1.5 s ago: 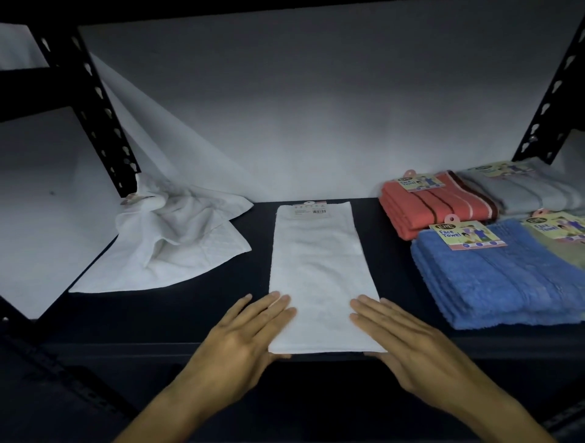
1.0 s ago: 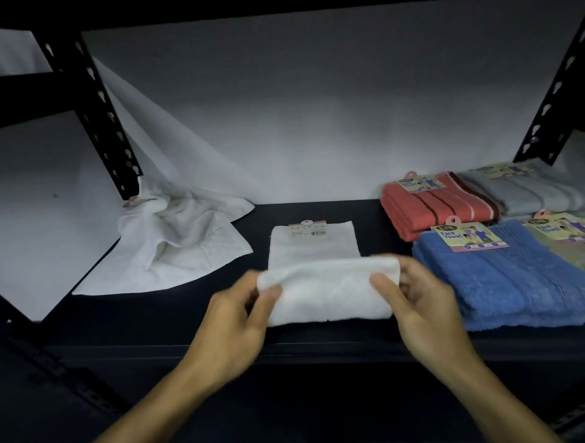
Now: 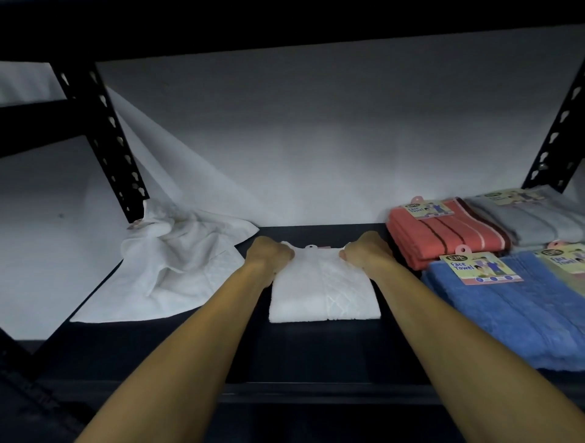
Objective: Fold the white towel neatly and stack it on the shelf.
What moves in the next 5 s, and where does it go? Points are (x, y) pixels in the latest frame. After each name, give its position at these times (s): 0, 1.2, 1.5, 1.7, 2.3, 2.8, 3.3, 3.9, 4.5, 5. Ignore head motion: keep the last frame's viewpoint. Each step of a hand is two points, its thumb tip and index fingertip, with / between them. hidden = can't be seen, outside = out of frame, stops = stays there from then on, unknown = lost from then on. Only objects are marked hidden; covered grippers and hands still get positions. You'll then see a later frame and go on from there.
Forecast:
white face towel: (323, 284) (317, 312) (316, 314) (315, 313) (310, 308) (320, 314) (323, 313) (330, 316) (333, 293) (345, 253)
left hand: (289, 249)/(282, 255) (259, 358)/(270, 352) (267, 297)/(281, 273) (297, 298)/(297, 268) (283, 295)/(294, 276) (288, 357)/(275, 341) (257, 308)/(298, 287) (314, 361)/(293, 356) (332, 336)/(326, 280) (348, 278)/(338, 241)
right hand: (346, 253)/(354, 256) (386, 368)/(361, 352) (360, 309)/(333, 292) (320, 292)/(318, 267) (286, 323)/(290, 302) (345, 328)/(325, 318) (286, 357)/(295, 352) (358, 347)/(359, 349) (350, 328)/(341, 284) (364, 278)/(357, 245)

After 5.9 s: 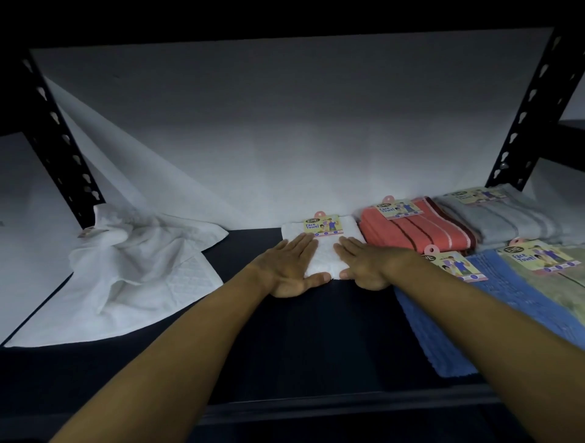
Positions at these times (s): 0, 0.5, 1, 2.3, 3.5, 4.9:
white face towel: (137, 257) (137, 257) (118, 262) (138, 273) (227, 310) (217, 344)
left hand: (327, 274)/(316, 237) (181, 263)/(166, 246) (78, 281)/(85, 253) (103, 225)/(110, 225) (208, 209)/(218, 221) (201, 414)/(206, 393)
right hand: (344, 274)/(336, 241) (221, 255)/(216, 245) (160, 275)/(165, 239) (186, 260)/(156, 220) (261, 213)/(262, 214) (284, 381)/(272, 375)

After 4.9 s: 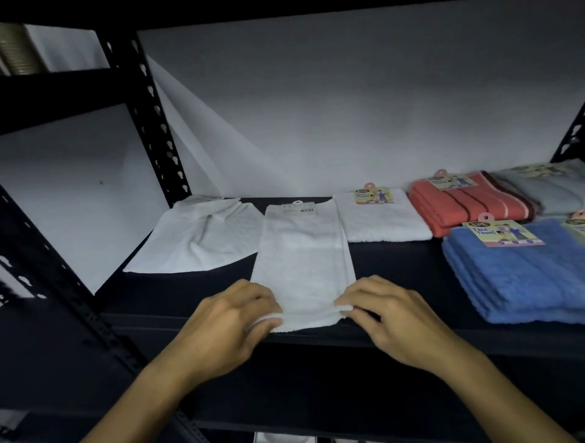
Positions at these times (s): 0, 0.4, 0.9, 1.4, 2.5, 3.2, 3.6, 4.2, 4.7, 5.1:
white face towel: (303, 263) (304, 268) (305, 267) (303, 269) (304, 272) (304, 273) (304, 273) (302, 275) (310, 300) (315, 287)
left hand: (281, 323)/(281, 312) (293, 350)/(294, 297) (285, 329)/(286, 303) (254, 322)/(248, 312) (277, 270)/(275, 249) (277, 273)/(276, 256) (275, 279)/(272, 256) (249, 337)/(279, 306) (264, 336)/(278, 324) (267, 241)/(271, 260)
right hand: (345, 310)/(334, 306) (343, 290)/(364, 268) (350, 292)/(370, 259) (370, 310)/(342, 307) (347, 252)/(353, 265) (349, 255)/(349, 265) (355, 258)/(352, 265) (358, 346)/(333, 309) (381, 316)/(365, 315) (364, 248)/(356, 260)

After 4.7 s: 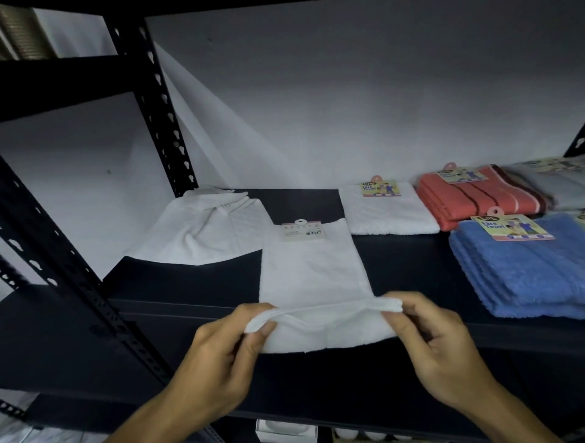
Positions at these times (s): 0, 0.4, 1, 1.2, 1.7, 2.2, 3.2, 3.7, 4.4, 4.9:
white face towel: (315, 288) (320, 276) (316, 275) (317, 277) (323, 259) (339, 188) (333, 272) (334, 273) (332, 273) (330, 275)
left hand: (269, 322)/(283, 311) (273, 230)/(277, 249) (278, 233)/(264, 247) (286, 243)/(267, 243) (277, 216)/(273, 214) (278, 186)/(285, 173) (284, 276)/(274, 286) (287, 293)/(279, 303) (283, 265)/(275, 269) (315, 260)/(307, 233)
right hand: (386, 306)/(370, 305) (370, 238)/(361, 251) (338, 230)/(352, 245) (343, 246)/(354, 247) (354, 220)/(363, 209) (402, 198)/(382, 185) (388, 282)/(387, 275) (378, 288)/(378, 274) (376, 276)/(380, 263) (340, 259)/(340, 234)

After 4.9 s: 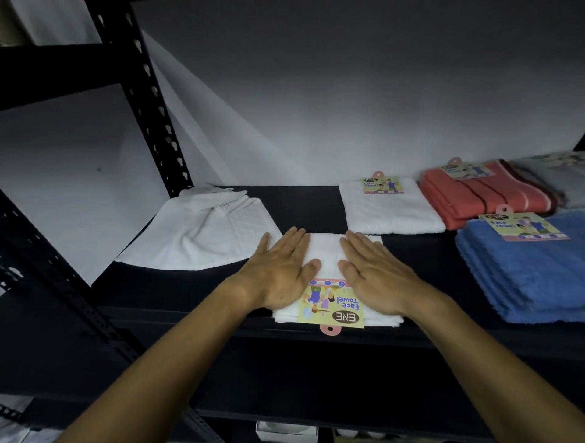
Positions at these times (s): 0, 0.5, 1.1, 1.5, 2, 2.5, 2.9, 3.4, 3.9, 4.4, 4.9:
white face towel: (332, 277) (339, 275) (349, 296) (346, 292) (360, 294) (358, 292) (366, 280) (393, 192) (391, 197) (385, 198) (381, 197)
left hand: (316, 261)/(307, 232) (316, 256)/(326, 240) (334, 263)/(343, 255) (310, 288)/(316, 262) (345, 315)/(318, 322) (318, 272)/(297, 274) (317, 257)/(306, 263) (354, 179)/(334, 166) (356, 187)/(334, 180) (375, 203)/(372, 184) (345, 195)/(338, 181)
right hand: (342, 260)/(342, 234) (314, 310)/(300, 284) (336, 341)/(338, 300) (356, 331)/(346, 316) (385, 285)/(380, 287) (391, 276)/(414, 283) (399, 258)/(407, 262) (424, 177)/(429, 179) (418, 193)/(422, 184) (390, 199)/(399, 182) (366, 186)/(371, 172)

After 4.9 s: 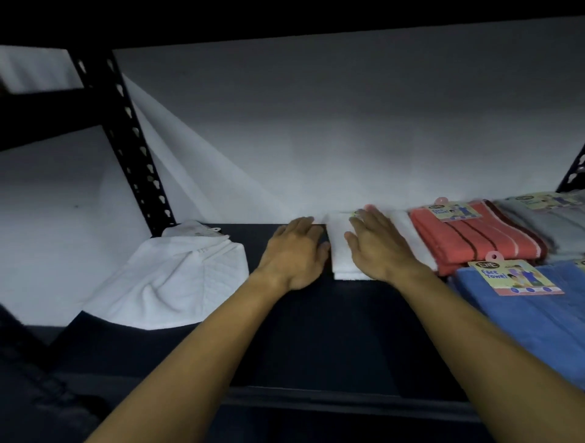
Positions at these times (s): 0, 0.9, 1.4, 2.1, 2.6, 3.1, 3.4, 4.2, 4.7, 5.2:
white face towel: (174, 279) (187, 278) (184, 260) (211, 183) (253, 264) (255, 306) (255, 305) (249, 310) (252, 315) (253, 313)
left hand: (327, 241)/(320, 224) (194, 259)/(191, 262) (171, 236)/(171, 236) (179, 133)/(197, 142) (208, 167)/(212, 174) (231, 257)/(235, 250) (228, 253)/(219, 246) (195, 375)/(196, 369) (183, 389)/(192, 362) (189, 387)/(201, 373)
right hand: (348, 231)/(353, 214) (201, 236)/(217, 239) (212, 206)/(213, 198) (254, 83)/(260, 100) (270, 187)/(269, 189) (297, 260)/(294, 248) (291, 264)/(293, 238) (308, 368)/(290, 369) (309, 402)/(296, 400) (305, 289)/(311, 306)

